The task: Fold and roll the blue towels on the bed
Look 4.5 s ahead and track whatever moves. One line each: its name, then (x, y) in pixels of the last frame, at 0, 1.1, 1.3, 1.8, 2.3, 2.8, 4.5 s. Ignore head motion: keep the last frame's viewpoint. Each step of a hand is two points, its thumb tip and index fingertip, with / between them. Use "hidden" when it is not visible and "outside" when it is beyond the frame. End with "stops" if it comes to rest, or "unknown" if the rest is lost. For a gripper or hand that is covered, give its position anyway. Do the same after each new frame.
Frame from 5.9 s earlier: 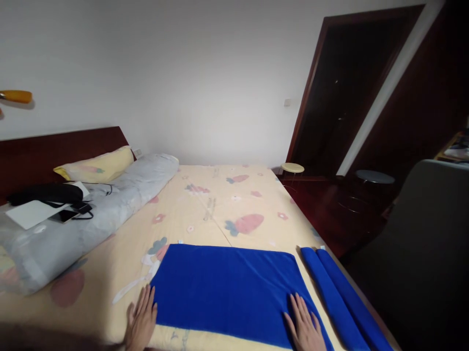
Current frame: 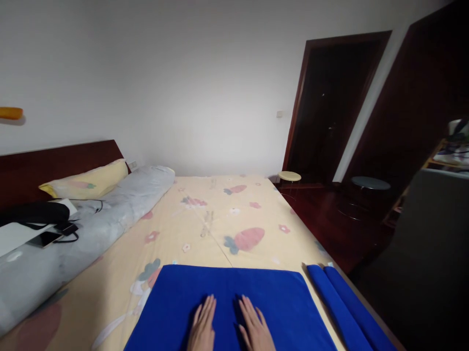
blue towel: (232, 310) (232, 310) (232, 310) (231, 305) (242, 317) (227, 292) (232, 277)
left hand: (205, 330)/(213, 301) (231, 286)/(232, 276) (230, 276)/(230, 271) (228, 272)/(228, 270) (207, 240)/(206, 237) (174, 248)/(175, 238) unknown

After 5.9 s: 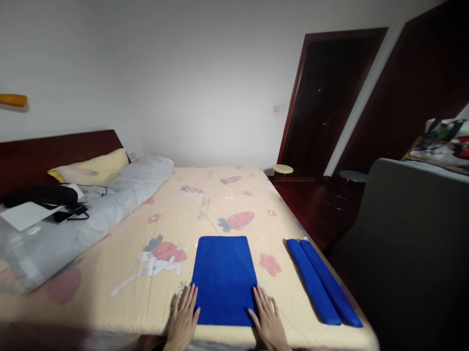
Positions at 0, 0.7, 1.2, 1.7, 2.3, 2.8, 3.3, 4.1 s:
left hand: (197, 307)/(199, 288) (199, 309)/(201, 291) (218, 298)/(222, 280) (200, 302)/(203, 284) (195, 286)/(195, 271) (213, 273)/(213, 259) (215, 266)/(219, 251) (210, 254)/(210, 243)
right hand: (249, 309)/(251, 288) (246, 312)/(248, 290) (226, 300)/(225, 282) (242, 303)/(246, 282) (245, 286)/(249, 270) (225, 274)/(226, 261) (224, 267)/(224, 254) (233, 253)/(238, 242)

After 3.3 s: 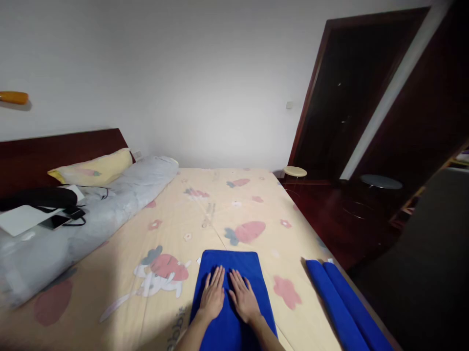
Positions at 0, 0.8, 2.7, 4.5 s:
left hand: (219, 289)/(224, 270) (214, 273)/(214, 259) (185, 330)/(192, 327) (185, 333)/(192, 317)
right hand: (231, 291)/(230, 274) (241, 273)/(246, 259) (277, 341)/(266, 332) (278, 345)/(269, 339)

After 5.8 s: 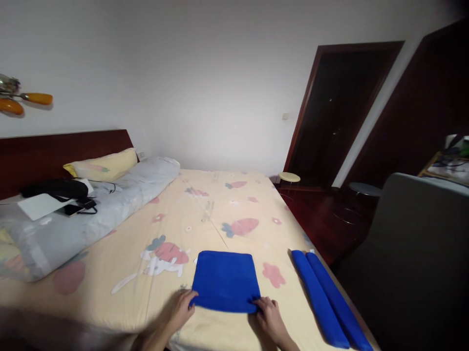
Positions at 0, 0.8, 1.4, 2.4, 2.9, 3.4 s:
blue towel: (226, 282) (226, 277) (225, 295) (226, 293) (225, 283) (226, 279)
left hand: (189, 305)/(199, 295) (198, 304)/(207, 285) (187, 310)/(196, 295) (188, 313)/(203, 292) (193, 281)/(198, 276) (215, 293)/(221, 272)
right hand: (262, 313)/(252, 302) (252, 305)/(245, 289) (260, 315)/(252, 303) (260, 319)/(252, 295) (257, 283)/(255, 277) (230, 292)/(227, 272)

